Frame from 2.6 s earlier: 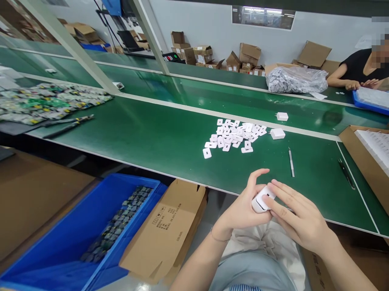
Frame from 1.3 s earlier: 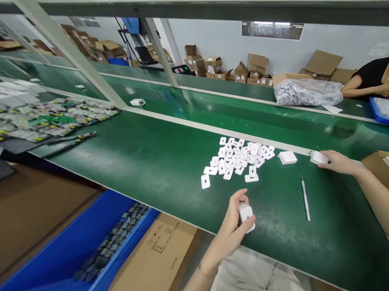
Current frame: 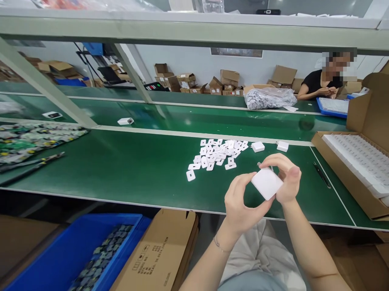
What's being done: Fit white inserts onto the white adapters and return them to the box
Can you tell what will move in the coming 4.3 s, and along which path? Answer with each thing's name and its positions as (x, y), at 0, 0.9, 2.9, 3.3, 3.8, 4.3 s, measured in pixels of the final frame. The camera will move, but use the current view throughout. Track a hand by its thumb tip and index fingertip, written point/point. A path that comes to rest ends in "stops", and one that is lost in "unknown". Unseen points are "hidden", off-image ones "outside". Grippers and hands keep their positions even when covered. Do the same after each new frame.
white power adapter: (283, 146) (283, 146) (280, 143) (223, 185) (210, 189) (207, 190)
left hand: (269, 191)/(260, 178) (260, 183)/(264, 180) (232, 190)/(237, 192) (236, 194)/(228, 175) (225, 199)/(228, 179) (226, 198)/(227, 185)
right hand: (297, 166)/(261, 173) (283, 187)/(275, 165) (278, 147)/(279, 142) (229, 192)/(223, 182) (231, 161)/(228, 164) (247, 174)/(237, 170)

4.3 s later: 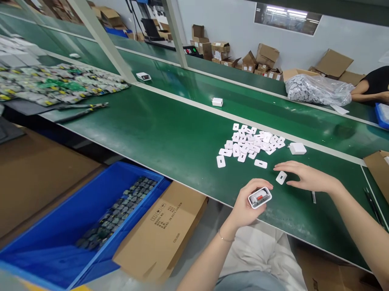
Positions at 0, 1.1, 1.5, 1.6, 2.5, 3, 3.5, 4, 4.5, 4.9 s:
white power adapter: (260, 198) (265, 205) (276, 217) (290, 228) (344, 241) (336, 237) (366, 265) (371, 279) outside (341, 268)
white slotted insert: (281, 177) (269, 203) (278, 217) (283, 218) (353, 244) hidden hidden hidden hidden (335, 266)
left hand: (266, 204)/(272, 191) (270, 211)/(274, 184) (277, 219)/(280, 190) (288, 229)/(297, 199) (338, 238)/(314, 212) (382, 277)/(321, 198) outside/(331, 232) outside/(351, 256) outside/(332, 268) outside/(311, 252)
right hand: (286, 179)/(273, 171) (274, 207)/(265, 207) (289, 192)/(273, 186) (299, 190)/(274, 192) outside/(332, 190) (340, 199)/(301, 189) outside/(338, 199) outside/(350, 217) outside/(361, 219) (334, 254)/(304, 213)

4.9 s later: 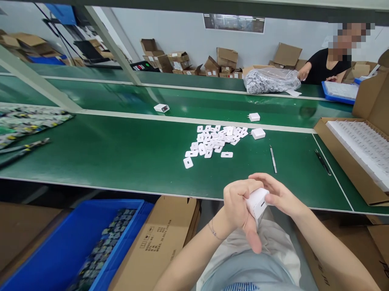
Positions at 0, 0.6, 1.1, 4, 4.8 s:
white power adapter: (257, 203) (271, 180) (274, 184) hidden hidden
white power adapter: (254, 117) (254, 117) (254, 117) (249, 134) (177, 172)
left hand: (273, 254)/(242, 202) (270, 195)/(262, 166) (273, 206)/(265, 170) (231, 170)/(231, 167) (213, 180)/(211, 166)
right hand: (265, 199)/(249, 180) (280, 193)/(275, 174) (282, 199)/(273, 194) (258, 150)/(240, 144) (227, 150)/(222, 152)

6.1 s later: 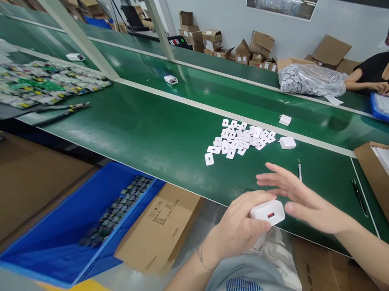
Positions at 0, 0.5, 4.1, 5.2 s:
white power adapter: (266, 213) (273, 197) hidden hidden
white power adapter: (285, 120) (285, 120) (266, 168) (242, 205)
left hand: (266, 221)/(274, 233) (272, 214)/(262, 180) (251, 194)/(252, 182) (256, 208)/(251, 191)
right hand: (277, 212)/(264, 168) (279, 213)/(276, 186) (264, 183)/(239, 186) (260, 205)/(235, 192)

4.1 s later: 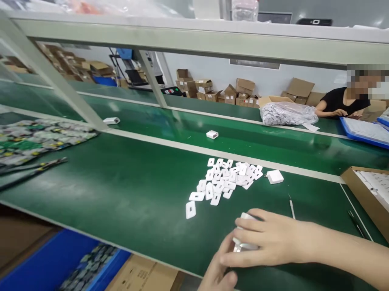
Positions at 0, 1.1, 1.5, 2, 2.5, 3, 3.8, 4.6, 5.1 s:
white power adapter: (244, 233) outside outside (255, 283) (271, 274) (283, 280) (299, 272) (382, 198) hidden
white slotted insert: hidden (228, 289) outside outside hidden hidden hidden hidden hidden
left hand: (237, 261)/(240, 237) (241, 290)/(233, 262) outside outside/(238, 265) outside/(253, 258) outside/(264, 264) (275, 218)/(283, 207) (253, 202)/(253, 203) unknown
right hand: (247, 249)/(217, 260) outside/(209, 277) outside/(224, 289) outside/(256, 244) (289, 257)/(265, 255) (319, 256)/(273, 267) outside/(288, 269) (381, 201)/(375, 196) (388, 211)/(379, 208)

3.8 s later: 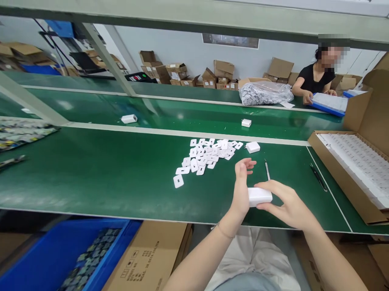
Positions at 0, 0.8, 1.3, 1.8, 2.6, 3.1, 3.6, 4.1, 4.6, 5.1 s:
white power adapter: (259, 196) (333, 152) hidden hidden hidden hidden hidden hidden hidden hidden
white power adapter: (246, 123) (246, 123) (246, 123) (267, 117) (199, 169) (186, 192) (213, 206) (233, 214) (232, 211) (238, 223)
white slotted insert: hidden hidden hidden hidden (221, 144) (197, 181) (221, 202) (240, 213) (241, 217) (241, 220)
left hand: (238, 163)/(250, 160) (230, 166)/(232, 168) unknown
right hand: (255, 208)/(250, 195) (331, 153)/(329, 151) (335, 159)/(329, 159) (270, 128)/(270, 124) (220, 148)/(216, 141) (203, 189)/(186, 172) (234, 213)/(211, 205) (247, 228)/(231, 215) (242, 233)/(222, 213) (249, 223)/(233, 193)

